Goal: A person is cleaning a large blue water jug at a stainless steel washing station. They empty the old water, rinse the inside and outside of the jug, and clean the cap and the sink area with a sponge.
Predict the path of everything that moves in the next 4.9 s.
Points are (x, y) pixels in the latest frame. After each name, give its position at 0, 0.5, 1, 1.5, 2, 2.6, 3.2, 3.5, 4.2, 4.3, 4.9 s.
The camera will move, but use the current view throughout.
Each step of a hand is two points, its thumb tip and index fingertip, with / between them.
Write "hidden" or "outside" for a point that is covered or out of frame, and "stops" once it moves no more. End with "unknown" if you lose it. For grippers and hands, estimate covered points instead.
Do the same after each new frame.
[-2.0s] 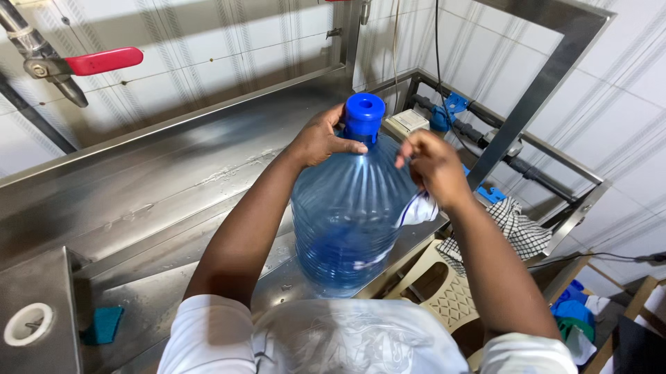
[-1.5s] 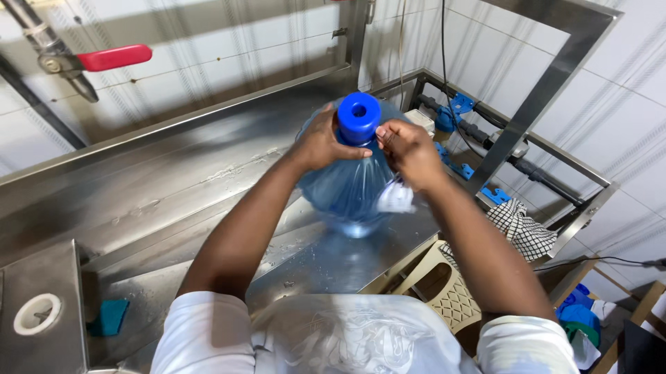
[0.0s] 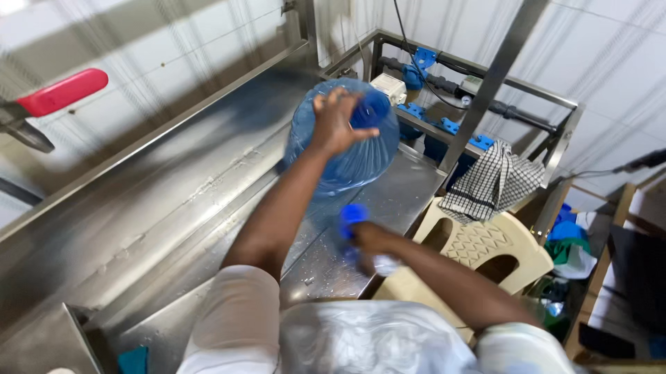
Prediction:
large blue water jug: (341, 140) (319, 120) (328, 116) (341, 114) (343, 107) (343, 108) (332, 104) (332, 106) (264, 159) (264, 178) (235, 213)
blue jug cap with torn strip: (354, 219) (258, 185) stops
crumpled white plastic seal wrapper: (383, 265) (315, 188) (289, 179) stops
left hand: (388, 138)/(368, 92) (314, 82)/(287, 56) (293, 6)/outside outside outside outside outside unknown
right hand: (344, 249)/(344, 244) (308, 182)/(301, 179) (292, 39)/outside (308, 19)/(306, 26) (308, 12)/outside (309, 22)/(308, 10) (305, 23)/(306, 16) (308, 65)/(319, 34) (345, 141)/(341, 148) (348, 148)/(343, 157) (318, 161)/(312, 164)

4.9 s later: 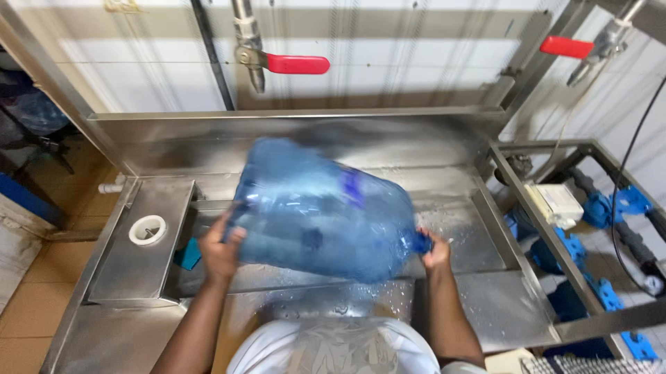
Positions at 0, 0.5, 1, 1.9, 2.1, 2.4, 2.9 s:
large blue water jug: (325, 213) (311, 202) (296, 203) (393, 185) (436, 173) (481, 172) (388, 172)
left hand: (250, 229)/(244, 204) (263, 168)/(270, 184) (336, 234)/(334, 201) (369, 206)/(372, 147) (424, 218)/(445, 154) (456, 220)/(486, 166) (300, 173)/(295, 165)
right hand: (424, 222)/(417, 220) (341, 122)/(337, 131) (291, 129)/(306, 142) (440, 242)/(425, 246) (464, 202)/(460, 203) (460, 213)/(500, 223) (524, 201)/(501, 205)

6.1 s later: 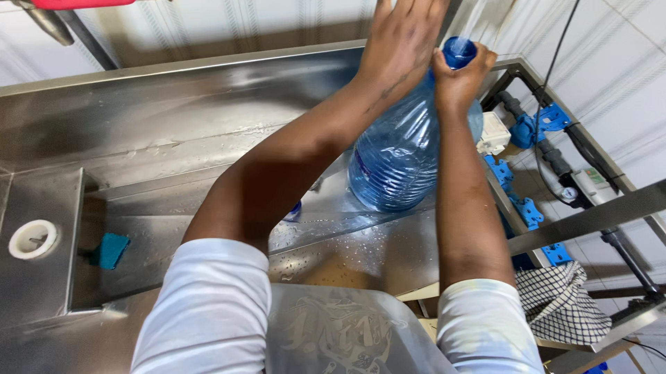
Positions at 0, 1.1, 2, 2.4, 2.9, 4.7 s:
large blue water jug: (411, 140) (420, 157) stops
blue jug cap with torn strip: (295, 210) (281, 218) (145, 249) (251, 232) (289, 261) outside
crumpled white plastic seal wrapper: (308, 188) (308, 188) (298, 223) (293, 203) (284, 238) hidden
left hand: (434, 23)/outside (245, 227)/(248, 223) (160, 235)/(136, 224) (253, 212)/(257, 212) (298, 245)/(301, 244) outside
right hand: (433, 37)/(472, 26) (277, 215)/(286, 214) (285, 245)/(278, 237) (280, 200)/(280, 191) (290, 256)/(288, 223) outside

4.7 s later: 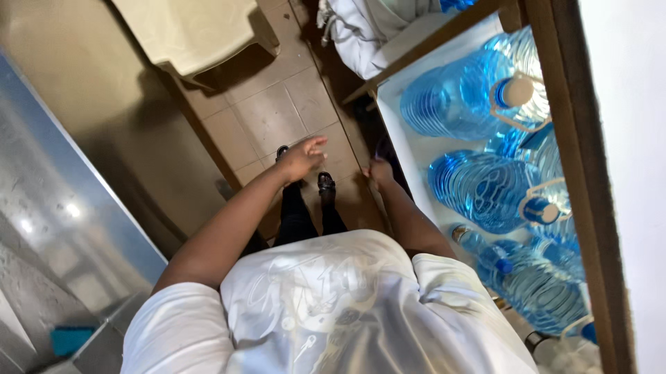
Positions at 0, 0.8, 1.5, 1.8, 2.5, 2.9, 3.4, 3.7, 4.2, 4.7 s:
left hand: (340, 153)/(338, 131) outside outside unknown
right hand: (363, 159)/(363, 158) outside outside unknown

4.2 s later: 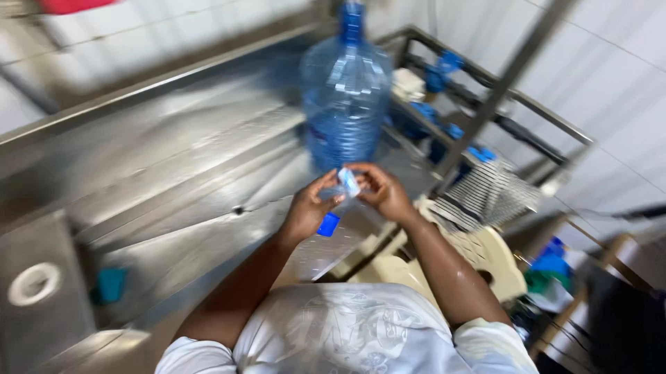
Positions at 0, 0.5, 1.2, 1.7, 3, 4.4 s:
blue jug cap: (328, 224) (218, 249) (239, 242) (253, 236) (240, 226) (216, 220)
white sticker backing paper: (349, 183) (218, 218) (234, 210) (254, 201) (231, 198) (193, 200)
light blue seal sticker: hidden hidden hidden hidden (278, 186) (255, 209)
left hand: (348, 203)/(341, 174) (234, 220)/(230, 222) (250, 216)/(247, 217) (259, 213)/(261, 198) (236, 205)/(238, 196) (195, 203)/(199, 199)
right hand: (352, 199)/(352, 166) (236, 233)/(226, 217) (247, 218)/(243, 211) (266, 198)/(261, 199) (278, 183)/(273, 183) (257, 200)/(254, 200)

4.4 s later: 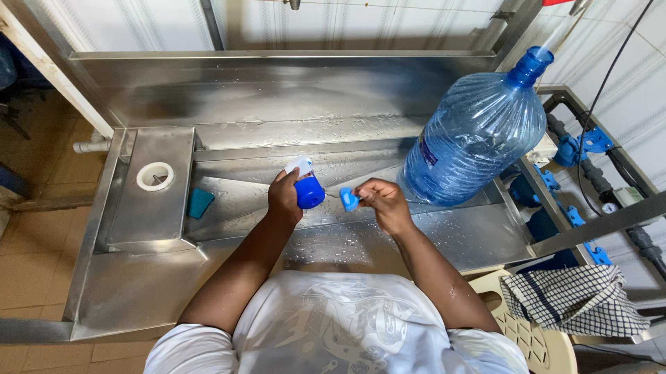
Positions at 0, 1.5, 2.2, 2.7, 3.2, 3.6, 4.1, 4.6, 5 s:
blue jug cap: (309, 192) (328, 189) (328, 187) (330, 189) (329, 194) (334, 199) (331, 203) (334, 204) (336, 209)
white sticker backing paper: (299, 166) (315, 164) (311, 163) (313, 165) (317, 169) (323, 173) (323, 175) (328, 175) (332, 180)
light blue seal sticker: (349, 198) (335, 200) (337, 202) (337, 199) (332, 202) (335, 206) (332, 208) (333, 208) (337, 212)
left hand: (298, 169)/(300, 167) (314, 167)/(317, 168) (309, 165)/(310, 167) (312, 170)/(314, 169) (315, 174)/(317, 177) (323, 178)/(321, 185) (324, 179)/(323, 184) (327, 180)/(324, 187) (331, 183)/(329, 189)
right hand: (356, 191)/(351, 190) (334, 207)/(336, 206) (331, 206)/(334, 206) (330, 205)/(349, 193) (331, 206)/(343, 176) (327, 208)/(331, 185) (334, 214)/(325, 191) (326, 213)/(322, 190) (335, 205)/(327, 195)

